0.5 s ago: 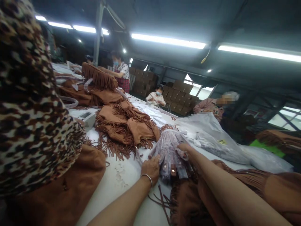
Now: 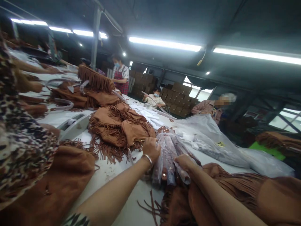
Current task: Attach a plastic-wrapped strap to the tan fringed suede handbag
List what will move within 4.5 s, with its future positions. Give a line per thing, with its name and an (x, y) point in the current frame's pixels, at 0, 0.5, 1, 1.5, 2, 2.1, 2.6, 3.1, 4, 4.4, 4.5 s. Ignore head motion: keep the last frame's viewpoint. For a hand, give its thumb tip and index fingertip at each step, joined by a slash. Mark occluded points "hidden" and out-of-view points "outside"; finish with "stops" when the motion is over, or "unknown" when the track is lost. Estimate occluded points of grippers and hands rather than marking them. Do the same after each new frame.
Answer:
plastic-wrapped brown strap: hidden (176, 168) (174, 176) (164, 158) (138, 218) outside outside outside outside outside outside
tan fringed suede handbag: (266, 198) (266, 198) (266, 198) (266, 198) (266, 198) (266, 198) (266, 198) (266, 198) (231, 173) (218, 163) (170, 223)
left hand: (159, 144)/(158, 142) (168, 137)/(169, 135) (169, 131)/(167, 132) (142, 128)/(144, 133) (117, 159)/(131, 163) (115, 176)/(128, 181) (140, 214)/outside outside (147, 209)/(138, 218) (130, 198)/(121, 206) (125, 205)/(116, 209)
right hand: (171, 154)/(174, 158) (175, 158)/(176, 164) (172, 167)/(178, 169) (175, 157)/(171, 163) outside outside unknown

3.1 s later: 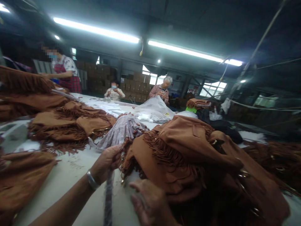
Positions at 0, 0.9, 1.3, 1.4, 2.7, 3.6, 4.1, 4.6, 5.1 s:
plastic-wrapped brown strap: (109, 188) (80, 195) (59, 211) outside outside outside (91, 187) (122, 156) (121, 163)
tan fringed suede handbag: (190, 144) (153, 126) (136, 118) (114, 160) (104, 200) (104, 206) (102, 215) outside outside
left hand: (123, 145)/(120, 152) (103, 152)/(99, 159) (89, 150)/(85, 158) (86, 154)/(82, 161) (95, 142)/(90, 150) (107, 154)/(109, 156) (113, 155)/(116, 146) (126, 159)/(122, 141) (126, 164)/(121, 142)

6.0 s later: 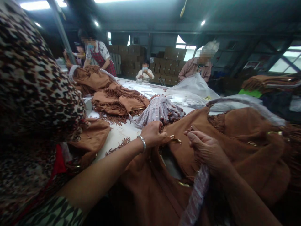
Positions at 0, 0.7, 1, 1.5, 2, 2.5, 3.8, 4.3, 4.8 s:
plastic-wrapped brown strap: (198, 195) (184, 181) (181, 179) (180, 175) (177, 180) (173, 181) (177, 186) stops
tan fringed suede handbag: (150, 188) (148, 182) (148, 180) (149, 176) (151, 185) (145, 190) (148, 192) (146, 191) (145, 191)
left hand: (166, 133)/(163, 128) (171, 143)/(167, 139) (172, 146)/(168, 139) (173, 145)/(168, 140) (175, 150)/(168, 146) (173, 150)/(167, 145) (173, 155)/(168, 147) (173, 154)/(167, 150) (172, 157)/(166, 154)
right hand: (188, 132)/(185, 134) (177, 138)/(176, 143) (177, 140)/(175, 143) (175, 140)/(172, 141) (174, 139)/(173, 141) (171, 139)/(174, 144) (171, 138)/(172, 144) (173, 141)/(171, 145) unknown

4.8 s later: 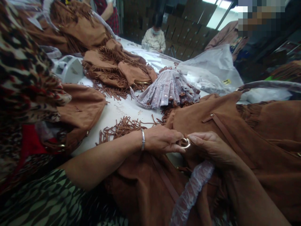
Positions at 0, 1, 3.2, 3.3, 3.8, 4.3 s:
plastic-wrapped brown strap: (189, 192) (188, 194) (194, 137) (200, 144) (223, 147) (235, 151)
tan fringed suede handbag: (146, 187) (148, 186) (167, 222) (168, 219) outside (178, 217)
left hand: (185, 154)/(176, 146) (182, 152)/(182, 140) (162, 128)/(158, 134) (162, 127)/(158, 132) (215, 130)/(201, 133) (245, 209)/(235, 197)

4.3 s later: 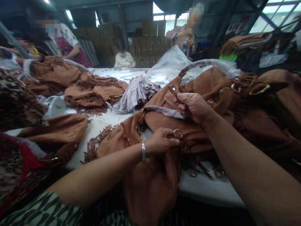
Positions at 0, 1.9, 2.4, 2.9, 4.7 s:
plastic-wrapped brown strap: (167, 112) hidden (140, 112) (139, 113) (140, 117)
tan fringed suede handbag: (146, 169) (123, 156) (123, 154) (122, 155) (113, 158)
left hand: (184, 144)/(182, 142) (146, 129)/(154, 120) (144, 124)/(150, 126) (143, 126)/(149, 127) (146, 132)/(141, 136)

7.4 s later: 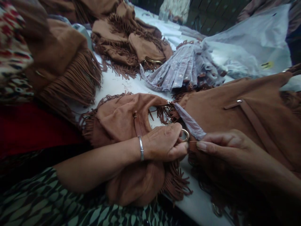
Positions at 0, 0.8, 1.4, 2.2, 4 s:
plastic-wrapped brown strap: (190, 123) (197, 127) (205, 133) (190, 123) (188, 122)
tan fringed suede handbag: (136, 151) (140, 158) (138, 158) (136, 153) (137, 147)
left hand: (186, 144)/(181, 137) (182, 136)/(170, 136) (179, 136)/(174, 132) (182, 146)/(185, 132) (177, 147)/(187, 128)
right hand: (197, 143)/(204, 157) (208, 134)/(206, 141) (207, 154)/(198, 153) (188, 151)/(198, 160) (186, 146)/(192, 155)

